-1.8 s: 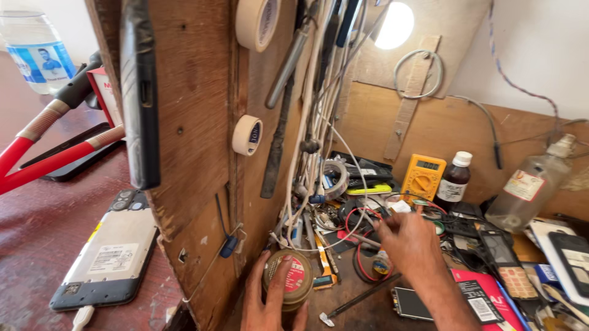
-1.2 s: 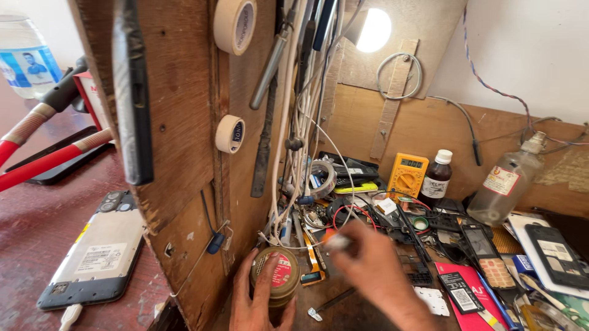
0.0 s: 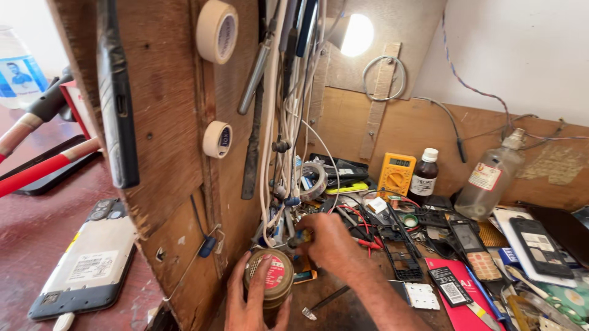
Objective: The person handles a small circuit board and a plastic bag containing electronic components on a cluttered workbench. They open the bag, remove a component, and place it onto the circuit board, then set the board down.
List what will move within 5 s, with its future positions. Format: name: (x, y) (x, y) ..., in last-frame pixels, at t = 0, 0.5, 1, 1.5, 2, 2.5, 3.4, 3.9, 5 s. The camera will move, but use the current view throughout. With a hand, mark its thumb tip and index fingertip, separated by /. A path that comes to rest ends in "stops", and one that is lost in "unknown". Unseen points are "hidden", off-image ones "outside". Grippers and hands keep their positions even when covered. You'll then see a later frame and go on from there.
round tin with red label: (269, 277) (269, 277) (269, 275) (272, 265) (270, 252) stops
long thin dark metal file: (329, 298) (329, 298) (329, 298) (329, 298) (352, 293) (349, 276) (335, 265) (327, 259) (327, 259)
left hand: (285, 299)/(267, 257) (286, 302)/(268, 259) (285, 300)/(268, 258) (287, 292)/(270, 239) (321, 315)/(317, 292) (334, 294)/(317, 273) (294, 294)/(287, 283) (326, 291)/(325, 276) outside/(418, 299)
right hand: (300, 251)/(299, 229) (292, 255)/(290, 234) (296, 254)/(292, 234) (351, 256)/(352, 241) (384, 286)/(388, 275) (421, 258)/(422, 253) (317, 279)/(320, 244) (457, 281)/(454, 269) outside/(504, 325)

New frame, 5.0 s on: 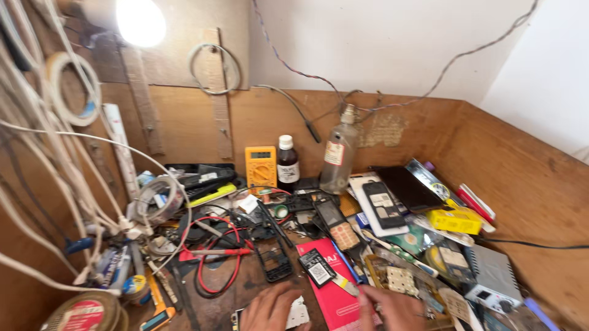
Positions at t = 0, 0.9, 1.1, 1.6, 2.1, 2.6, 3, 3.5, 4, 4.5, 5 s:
black phone with orange keypad: (336, 224) (336, 224) (336, 224) (336, 224) (336, 214) (360, 189) (384, 183) stops
black phone battery with white label: (318, 268) (318, 268) (318, 268) (318, 268) (318, 268) (318, 268) (318, 268) (318, 268) (311, 264) (305, 260) (297, 257)
thin blue stick tool: (346, 262) (346, 262) (346, 262) (346, 262) (346, 262) (346, 262) (346, 262) (346, 262) (348, 255) (333, 259) (328, 256)
left hand: (309, 324)/(295, 292) (351, 315)/(348, 301) (350, 304)/(348, 296) (340, 227)/(315, 231) (329, 218)/(321, 219) (350, 190)/(345, 194) (377, 183)/(369, 187) (371, 196)/(361, 188) (370, 329)/(370, 276) (346, 325)/(343, 286) (336, 323)/(332, 283)
right hand: (360, 297)/(365, 288) (395, 317)/(408, 317) (388, 321)/(400, 318) (385, 317)/(397, 315) (382, 317)/(389, 311) (382, 319)/(392, 312) (380, 321)/(391, 317) (387, 322)/(396, 322) (380, 325)/(397, 310) (381, 321)/(396, 310) (386, 323)/(401, 314)

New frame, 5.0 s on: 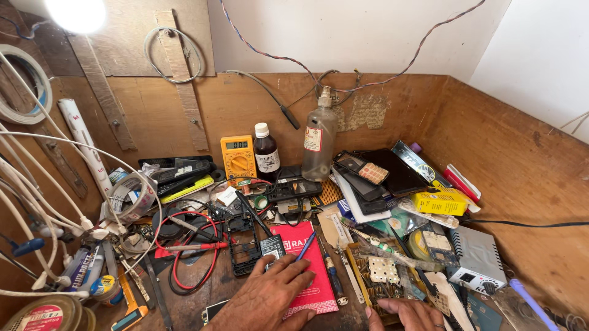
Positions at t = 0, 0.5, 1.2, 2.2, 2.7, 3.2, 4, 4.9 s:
red booklet: (303, 268) (299, 270) (299, 271) (299, 271) (310, 260) (307, 253) stops
black phone battery with white label: (272, 250) (265, 247) (266, 257) (266, 257) (266, 257) (266, 257) (266, 257) (323, 214)
flat blade with yellow tape: (321, 275) (321, 275) (321, 275) (321, 275) (300, 265) (297, 258) stops
thin blue stick tool: (306, 247) (304, 245) (295, 255) (295, 255) (303, 247) (305, 240) stops
yellow tray of small parts: (385, 278) (385, 277) (395, 288) stops
left hand: (310, 317)/(308, 275) (304, 293)/(301, 270) (251, 272)/(252, 257) (260, 305)/(261, 283) (318, 310)/(309, 279) (275, 299)/(270, 272) (263, 316)/(252, 289) (249, 252)/(249, 250)
right hand: (369, 312)/(385, 302) (369, 310)/(384, 300) (338, 258)/(339, 245) (327, 256)/(331, 245) (346, 245)/(346, 242) (326, 259)/(323, 252) (315, 272)/(307, 265) (322, 270)/(313, 259)

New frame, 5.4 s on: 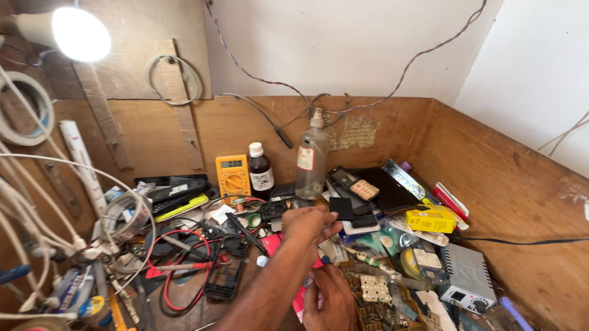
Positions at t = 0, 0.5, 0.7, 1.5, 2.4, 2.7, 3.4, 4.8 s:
black phone battery with white label: (341, 209) (373, 247) (374, 241) (294, 293) (294, 288) (295, 286) (321, 290) (331, 316)
small clear plastic bag: (391, 239) (391, 239) (391, 239) (395, 241) (319, 261) (269, 266) (329, 303) (337, 325)
flat blade with yellow tape: (267, 263) (277, 271) stops
left hand: (336, 215)/(328, 208) (359, 250)/(360, 239) (357, 244)/(357, 232) (280, 276)/(293, 276) (315, 279)/(325, 278) (276, 272)/(287, 284) (303, 291)/(310, 291) (323, 318)/(327, 321)
right hand: (314, 282)/(309, 270) (307, 282)/(314, 264) (304, 281)/(313, 262) (406, 241)/(420, 243) (364, 296)/(354, 298) (329, 290)/(314, 296) (354, 296)/(348, 297) (460, 298)/(471, 283)

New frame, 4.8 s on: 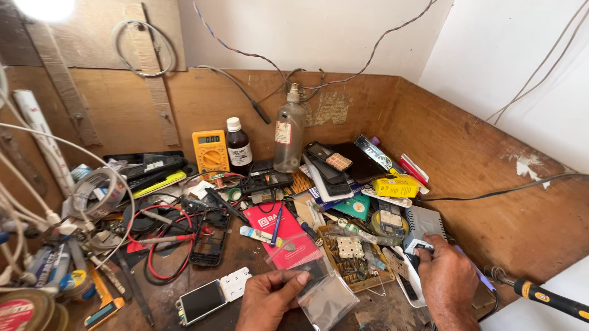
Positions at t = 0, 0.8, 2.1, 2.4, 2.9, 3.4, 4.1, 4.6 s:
black phone battery with white label: (309, 274) hidden (293, 243) (302, 241) (288, 228) (277, 228) (268, 243) (251, 254)
small clear plastic bag: (315, 283) (306, 280) (277, 293) (270, 270) (264, 286) (262, 288) (261, 297) (255, 233)
left hand: (302, 276)/(305, 279) (293, 267)/(297, 268) (280, 290)/(276, 287) (268, 271)/(271, 276) (272, 276)/(270, 267) (273, 270)/(272, 259) (249, 236)/(261, 243) (230, 204)/(259, 208)
right hand: (418, 250)/(427, 237) (323, 272)/(313, 267) (304, 231)/(298, 231) (312, 234)/(307, 225) (299, 225)/(295, 211) (288, 221)/(279, 211) (272, 230)/(275, 221) (272, 237)/(271, 215)

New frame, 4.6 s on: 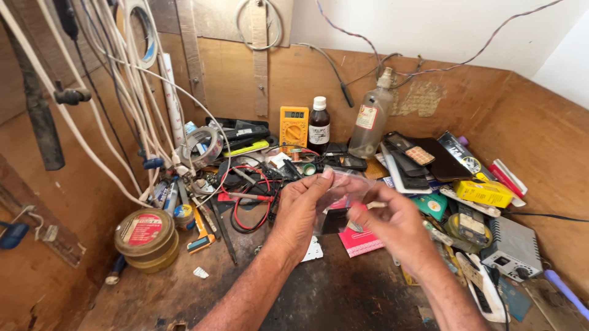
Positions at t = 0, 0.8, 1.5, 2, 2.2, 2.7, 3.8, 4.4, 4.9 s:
black phone battery with white label: (336, 221) (362, 242) (357, 178) (357, 168) stops
small clear plastic bag: (342, 202) (357, 235) (351, 176) (353, 167) (350, 165) (348, 156) stops
phone circuit board with screen and white keypad: (294, 251) (294, 251) (294, 251) (294, 251) (294, 251) (294, 251) (262, 202) (293, 205) (274, 200)
flat blade with yellow tape: (340, 214) (340, 214) (340, 214) (340, 214) (340, 214) (340, 214) (340, 214) (340, 218) (322, 212)
left hand: (327, 171)/(349, 181) (345, 218)/(345, 217) (343, 180)/(342, 181) (340, 171)/(337, 167) (344, 175)/(334, 171) (301, 210)/(301, 197) (272, 205)/(276, 207) (315, 228)/(301, 201) (300, 219)/(286, 189)
right hand: (355, 211)/(355, 191) (368, 224)/(359, 217) (415, 213)/(399, 206) (406, 231)/(396, 227) (396, 229)/(387, 227) (377, 233)/(368, 229) (392, 210)/(390, 206) (353, 225)/(362, 226) (325, 202)/(324, 196)

